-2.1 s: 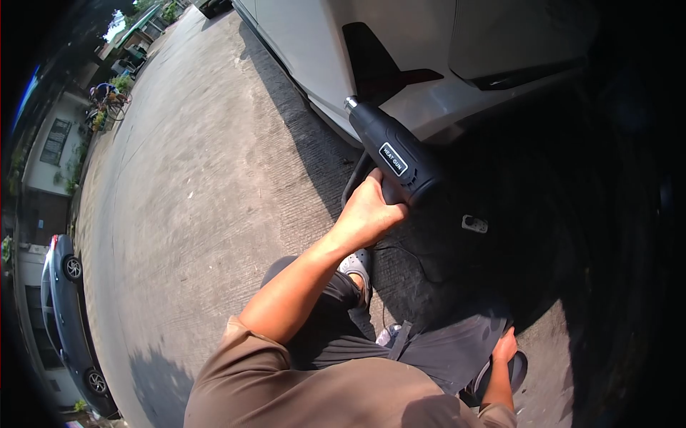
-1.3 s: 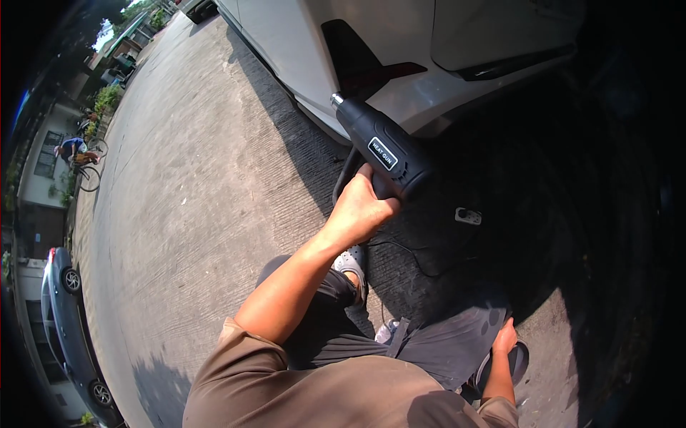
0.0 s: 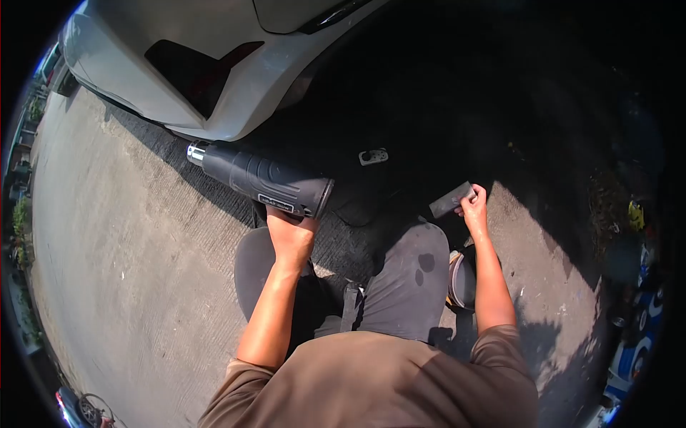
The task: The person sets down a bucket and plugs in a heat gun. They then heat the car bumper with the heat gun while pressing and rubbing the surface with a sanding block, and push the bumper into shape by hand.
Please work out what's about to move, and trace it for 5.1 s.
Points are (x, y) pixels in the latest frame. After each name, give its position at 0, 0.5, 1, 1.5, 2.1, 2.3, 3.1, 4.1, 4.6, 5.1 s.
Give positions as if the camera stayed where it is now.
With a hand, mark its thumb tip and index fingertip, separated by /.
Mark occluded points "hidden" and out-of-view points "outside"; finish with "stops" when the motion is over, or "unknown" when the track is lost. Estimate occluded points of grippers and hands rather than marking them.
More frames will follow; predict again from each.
black heat gun: (268, 181) (277, 172) (252, 158) (248, 158) (244, 157) (247, 158) (253, 164) (235, 175) (224, 172) (221, 170)
gray-brown sanding block: (451, 200) (357, 71) (212, 65) (192, 69) (190, 78) (197, 79) (195, 87) (204, 85) (203, 84) (199, 84)
left hand: (317, 202)/(297, 184) (328, 204)/(307, 175) (293, 193)/(279, 169) (295, 188)/(278, 165) (288, 194)/(269, 165) (289, 193)/(272, 167) (288, 207)/(269, 174) (271, 222)/(255, 189) (253, 227)/(238, 185) (254, 228)/(240, 185)
right hand: (460, 197)/(468, 189) (371, 65)/(374, 51) (218, 59)/(208, 39) (196, 63)/(185, 44) (194, 73)/(188, 51) (201, 73)/(195, 51) (196, 77)/(191, 56) (206, 81)/(200, 59) (205, 81)/(198, 58) (201, 80)/(194, 57)

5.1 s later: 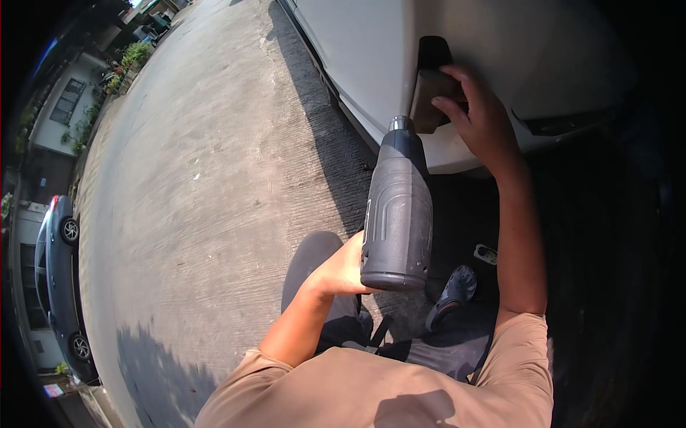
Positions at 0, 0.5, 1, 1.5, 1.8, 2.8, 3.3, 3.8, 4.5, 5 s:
left hand: (393, 292)/(405, 235) (392, 295)/(406, 238) (392, 297)/(407, 243) (393, 300)/(407, 243) (388, 299)/(401, 238) (386, 298)/(397, 230) (386, 294)/(398, 228) (385, 296)/(399, 234) (385, 297)/(398, 232) (380, 299)/(396, 237)

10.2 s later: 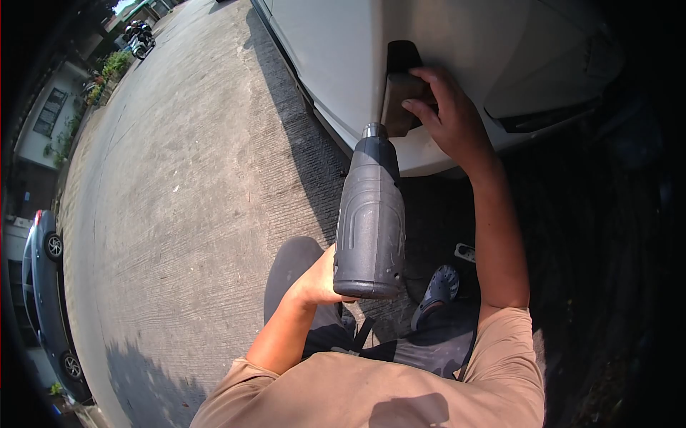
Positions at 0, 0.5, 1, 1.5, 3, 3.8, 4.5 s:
black heat gun: (370, 215) (371, 216) (371, 217) (370, 218) (368, 215) (385, 218) (384, 220)
left hand: (368, 299)/(379, 243) (367, 301)/(377, 242) (366, 303)/(377, 243) (367, 303)/(379, 246) (367, 303)/(380, 247) (374, 298)/(392, 241) (375, 298)/(392, 240)

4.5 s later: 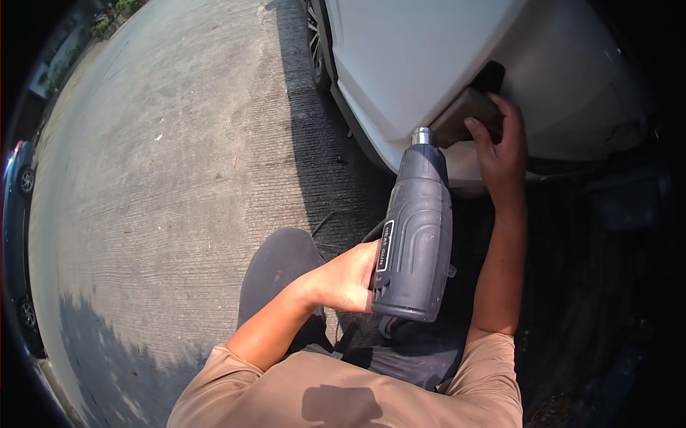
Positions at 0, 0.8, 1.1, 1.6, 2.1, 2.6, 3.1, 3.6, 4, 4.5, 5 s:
black heat gun: (414, 230) (301, 158) (357, 213) (447, 213) (454, 197) stops
gray-brown sanding block: (464, 118) (523, 167) (513, 219) (456, 254) (457, 235) (430, 196) (409, 176) (411, 174) (408, 172) (410, 166) (412, 167)
left hand: (403, 317)/(425, 256) (287, 183)/(281, 167) (296, 235)/(290, 219) (356, 233)/(363, 218) (376, 232)/(381, 220) (413, 198)/(416, 197) (377, 209)/(416, 202) (395, 212)/(419, 203) (394, 198)/(417, 193) (402, 192)/(418, 199) (404, 191)/(420, 192)
right hand: (471, 120)/(487, 98) (546, 161)/(562, 135) (522, 226)/(526, 188) (452, 245)/(451, 228) (453, 219)/(447, 208) (437, 162)/(433, 162) (426, 142)/(400, 153) (425, 138)/(404, 149) (421, 135)/(408, 140) (422, 126)/(413, 132) (424, 127)/(414, 133)

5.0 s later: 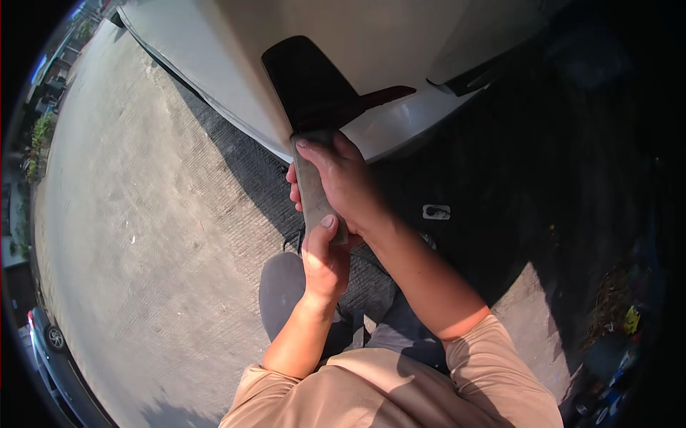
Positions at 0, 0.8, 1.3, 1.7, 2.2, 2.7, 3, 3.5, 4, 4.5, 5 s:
gray-brown sanding block: (319, 188) (326, 196) (320, 193) (315, 187) (343, 220) (324, 200) (316, 202) (310, 203) (383, 251) (416, 271) (414, 280)
left hand: (324, 219)/(348, 201) (357, 241)/(353, 228) (340, 228)/(335, 213) (346, 219)/(328, 191) (369, 242)/(372, 233) (356, 241)/(359, 229) (353, 237)/(356, 227) (193, 157)/(196, 141) (313, 160)/(239, 115) (320, 174)/(271, 148) (260, 162)/(218, 122)
right hand: (303, 140)/(301, 148) (312, 143)/(303, 161) (301, 142)/(299, 153) (296, 134)/(295, 145) (325, 168)/(320, 175) (310, 152)/(305, 155) (301, 152)/(299, 161) (285, 161)/(284, 172) (376, 260)/(379, 231) (420, 283)/(421, 267) (421, 292)/(422, 277)

